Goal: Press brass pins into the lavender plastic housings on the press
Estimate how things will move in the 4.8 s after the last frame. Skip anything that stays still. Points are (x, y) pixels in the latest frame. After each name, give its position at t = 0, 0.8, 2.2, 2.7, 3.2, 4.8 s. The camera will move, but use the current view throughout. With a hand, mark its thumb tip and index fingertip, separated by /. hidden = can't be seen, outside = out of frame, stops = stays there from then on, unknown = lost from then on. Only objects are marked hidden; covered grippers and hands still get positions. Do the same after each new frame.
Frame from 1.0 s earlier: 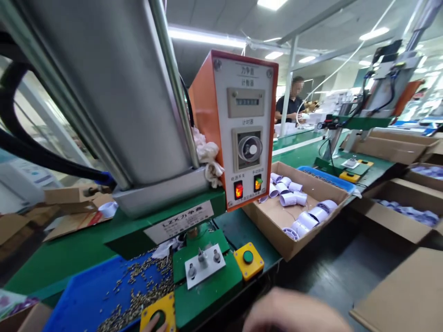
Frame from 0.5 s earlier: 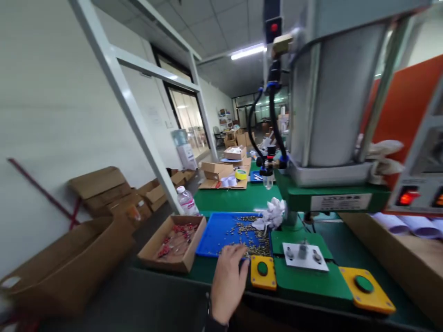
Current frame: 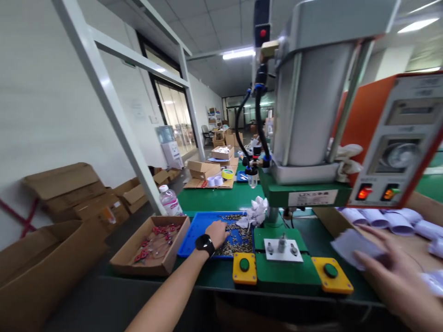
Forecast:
lavender plastic housing: (356, 247) (289, 224) (282, 232) stops
left hand: (234, 231)/(229, 228) (225, 247)/(228, 249) unknown
right hand: (352, 241)/(352, 225) (284, 230)/(286, 213) (306, 256)/(308, 239) unknown

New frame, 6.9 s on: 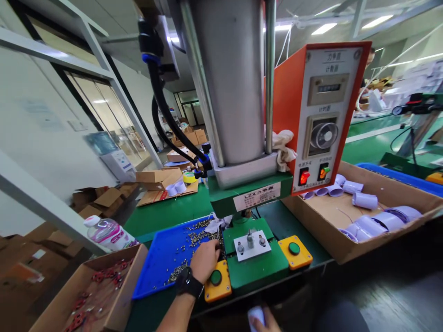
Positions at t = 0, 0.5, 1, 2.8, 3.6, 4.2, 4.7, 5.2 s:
lavender plastic housing: hidden hidden (360, 195) (248, 235) (249, 231) (249, 233) stops

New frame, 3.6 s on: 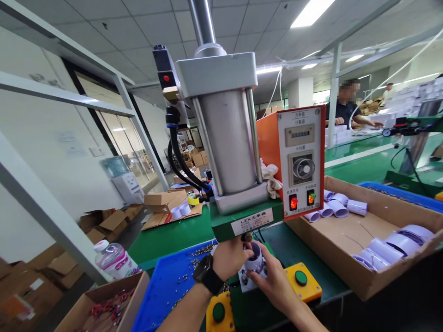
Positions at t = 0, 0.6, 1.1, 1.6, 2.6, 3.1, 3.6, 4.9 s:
lavender plastic housing: (254, 257) (254, 259) (252, 261) (252, 261) (254, 259) (258, 316) outside hidden
left hand: (249, 253)/(250, 248) (253, 259)/(251, 256) (227, 272)/(230, 263) (223, 321)/(228, 309) (221, 277)/(226, 283) (223, 277)/(227, 273) (227, 277)/(230, 279) (227, 275)/(231, 273)
right hand: (251, 271)/(249, 243) (251, 272)/(250, 246) (286, 277)/(280, 264) (301, 290)/(296, 280) (261, 265)/(264, 235) unknown

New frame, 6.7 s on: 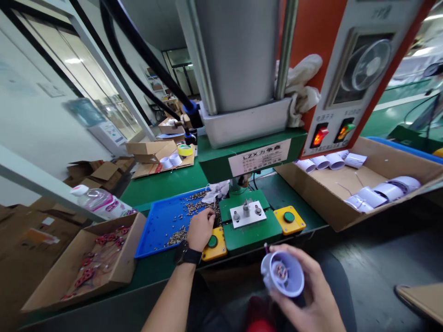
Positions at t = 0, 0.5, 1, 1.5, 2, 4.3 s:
lavender plastic housing: (282, 274) (274, 186) (272, 190) stops
lavender plastic housing: hidden hidden hidden (346, 198) (283, 187) (239, 203)
left hand: (213, 215)/(217, 216) (210, 212)/(213, 215) (209, 211)/(213, 214) (208, 212)/(212, 215) (206, 216)/(211, 218) (211, 227)/(213, 226)
right hand: (278, 282)/(287, 249) (273, 194)/(269, 178) unknown

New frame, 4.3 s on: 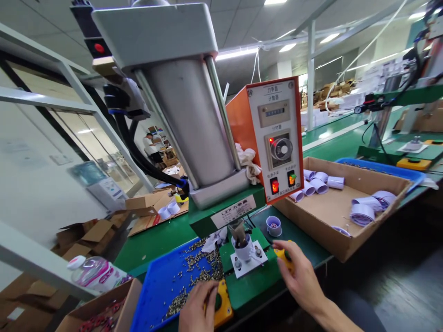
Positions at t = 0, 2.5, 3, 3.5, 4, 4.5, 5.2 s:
lavender plastic housing: (243, 248) (243, 248) (243, 248) (243, 248) (278, 225) (284, 228) (284, 229)
right hand: (278, 258)/(273, 243) (291, 262)/(283, 253) (284, 259)/(278, 250) (268, 258)/(265, 234) (273, 228)/(279, 209) (293, 236)/(283, 213) (280, 218)/(271, 200)

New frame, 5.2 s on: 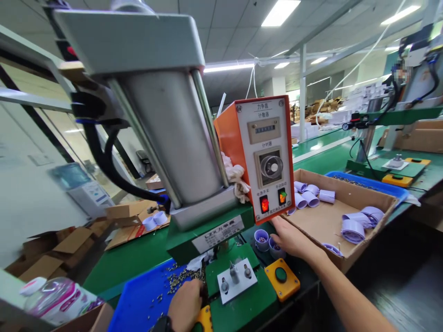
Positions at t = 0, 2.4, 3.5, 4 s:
left hand: (193, 300)/(201, 301) (205, 298)/(207, 298) unknown

